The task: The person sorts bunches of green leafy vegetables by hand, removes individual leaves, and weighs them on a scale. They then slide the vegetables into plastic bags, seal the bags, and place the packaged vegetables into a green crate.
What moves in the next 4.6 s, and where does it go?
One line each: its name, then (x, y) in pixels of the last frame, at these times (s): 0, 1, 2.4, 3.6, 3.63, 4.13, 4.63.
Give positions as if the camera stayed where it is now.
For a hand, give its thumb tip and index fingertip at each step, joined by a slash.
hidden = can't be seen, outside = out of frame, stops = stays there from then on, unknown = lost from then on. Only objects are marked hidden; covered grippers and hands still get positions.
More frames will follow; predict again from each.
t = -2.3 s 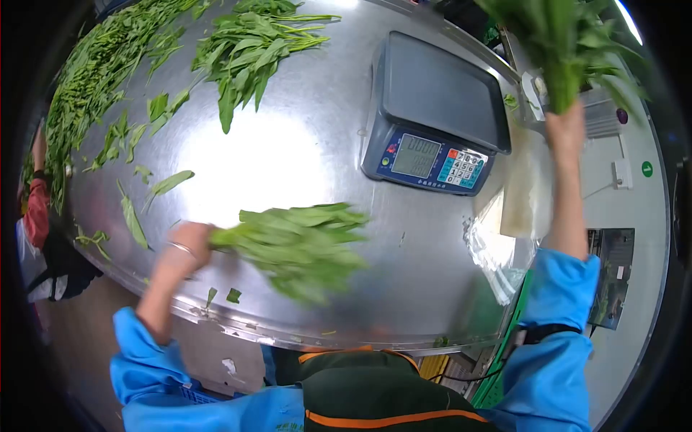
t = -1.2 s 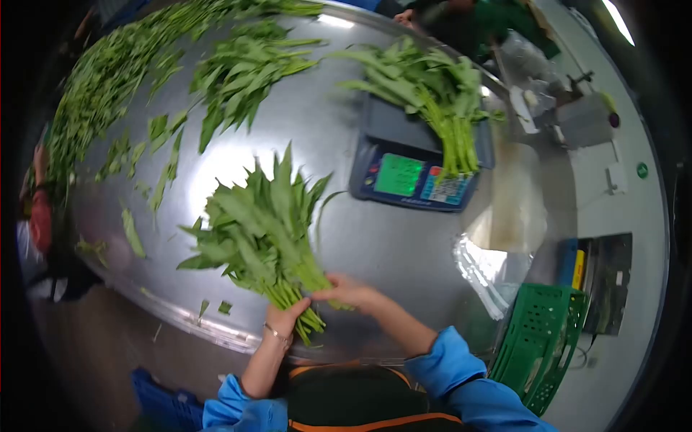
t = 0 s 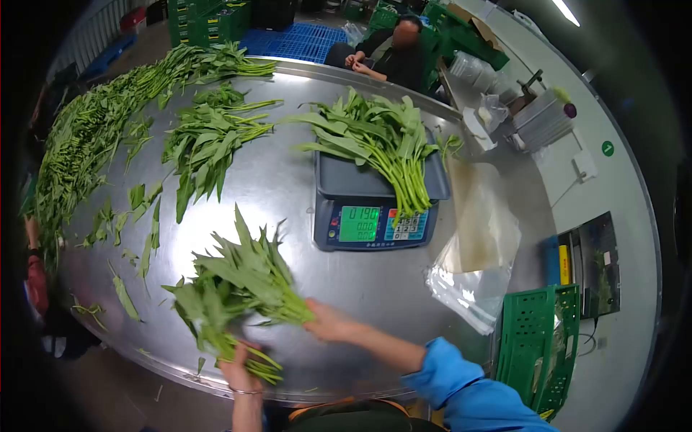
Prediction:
bunch of leafy greens: (216, 319) (247, 300) (242, 309) (203, 276) (199, 278) (304, 151) hidden
yellowish translucent wrapping sheet: (478, 216) (478, 216) (478, 216) (478, 216) (478, 216) (478, 216) (488, 241)
left hand: (242, 346)/(236, 338) (288, 340)/(285, 331) (275, 341)/(279, 334) (244, 321)/(235, 308) (245, 322)/(240, 312) (345, 228)/(327, 209) (300, 213)/(281, 198)
right hand: (304, 324)/(303, 305) (296, 348)/(296, 336) (291, 352)/(293, 346) (412, 363)/(414, 353) (419, 352)/(425, 340) (457, 261)/(482, 243) (475, 284)/(481, 256)

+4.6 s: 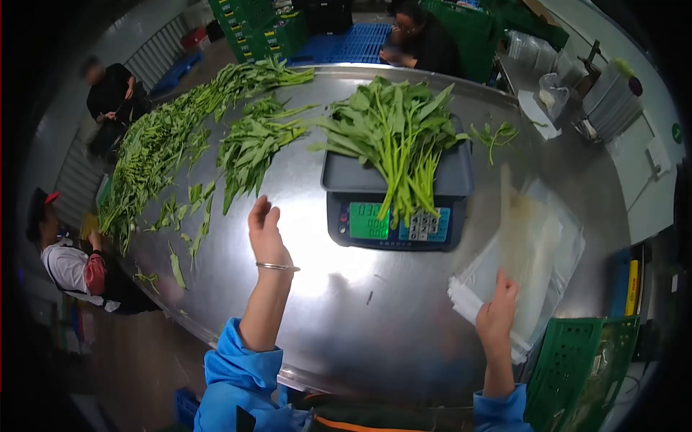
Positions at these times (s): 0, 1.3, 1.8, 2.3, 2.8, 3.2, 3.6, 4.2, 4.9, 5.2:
small bunch of leafy greens: (255, 146) hidden (167, 105) (155, 156) (257, 257) (266, 271) (264, 269) (259, 264) stops
single leafy stalk: hidden hidden hidden hidden hidden hidden (301, 291) (307, 218) (255, 119) hidden
yellowish translucent wrapping sheet: (523, 251) hidden (490, 309) (490, 309) (490, 309) (474, 297) (464, 298) stops

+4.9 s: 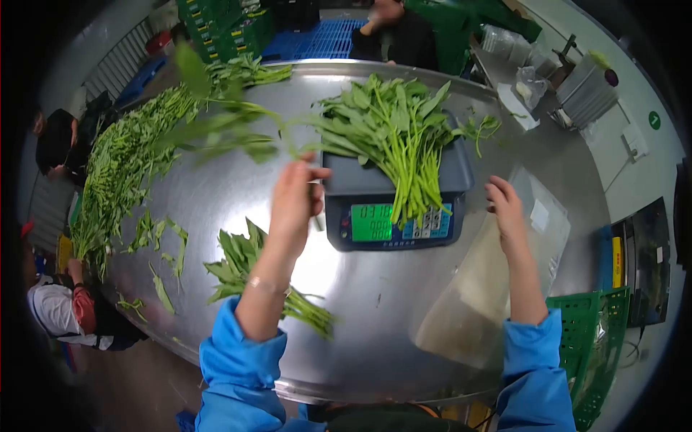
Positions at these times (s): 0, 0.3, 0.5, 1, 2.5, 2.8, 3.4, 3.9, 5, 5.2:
large bunch of leafy greens: (396, 132) (388, 136) (389, 136) (372, 324) (488, 278) (483, 310) (457, 341) (465, 362) (412, 348) (431, 346)
yellowish translucent wrapping sheet: (476, 302) (476, 302) (476, 302) (476, 302) (481, 326) (451, 339) (425, 352) (436, 344) (408, 339) (420, 338)
left hand: (307, 165)/(313, 161) (416, 149)/(408, 157) (410, 179)/(401, 164) (356, 374)/(370, 371) (436, 303)/(419, 281) (431, 284)/(437, 279) (451, 285)/(451, 286) (421, 373)/(459, 350) (408, 352)/(395, 348) (422, 354)/(407, 342)
right hand: (490, 186)/(487, 181) (413, 162)/(426, 165) (416, 172)/(421, 166) (401, 372)/(400, 362) (531, 315)/(534, 312) (487, 363)/(480, 368) (434, 398)/(420, 397) (467, 379)/(454, 386) (424, 366)/(425, 331) (442, 375)/(439, 338)

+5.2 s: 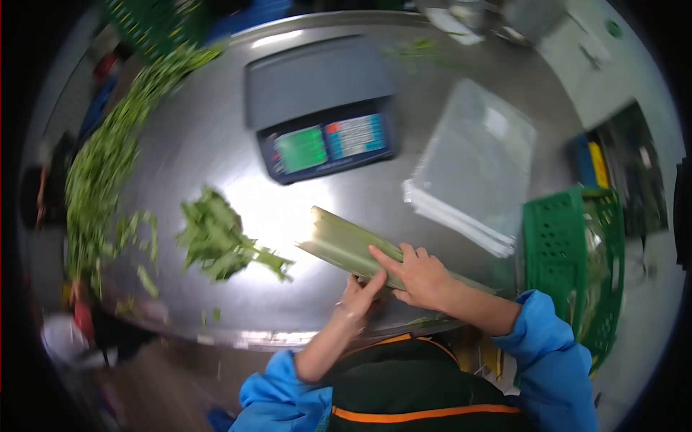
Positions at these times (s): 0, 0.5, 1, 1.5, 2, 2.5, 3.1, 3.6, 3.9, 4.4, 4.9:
large bunch of leafy greens: (384, 261) (500, 316) (504, 327) (460, 290) (444, 286) (454, 260) (529, 169) (464, 230) (432, 247) (388, 269) (395, 292)
yellowish translucent wrapping sheet: (381, 259) (485, 328) (483, 331) (440, 284) (418, 275) (427, 261) (494, 166) (525, 226) (510, 181) (485, 127) (485, 127)
clear plastic bag with white label: (476, 162) (485, 161) (483, 170) (472, 212) (464, 222) (467, 216) (524, 193) (445, 250) (419, 262) (386, 277) (396, 302)
left hand: (377, 272)/(364, 264) (452, 191)/(453, 188) (469, 197)/(468, 195) (473, 252)/(476, 244) (418, 257)/(408, 240) (417, 259)/(413, 258) (506, 53)/(503, 132) (390, 322)/(325, 182) unknown
right hand: (404, 294)/(385, 247) (487, 354)/(520, 323) (493, 372)/(524, 341) (470, 301)/(495, 276) (480, 285)/(496, 266) (489, 287)/(489, 279) (647, 237)/(637, 254) (608, 350)/(621, 338) unknown

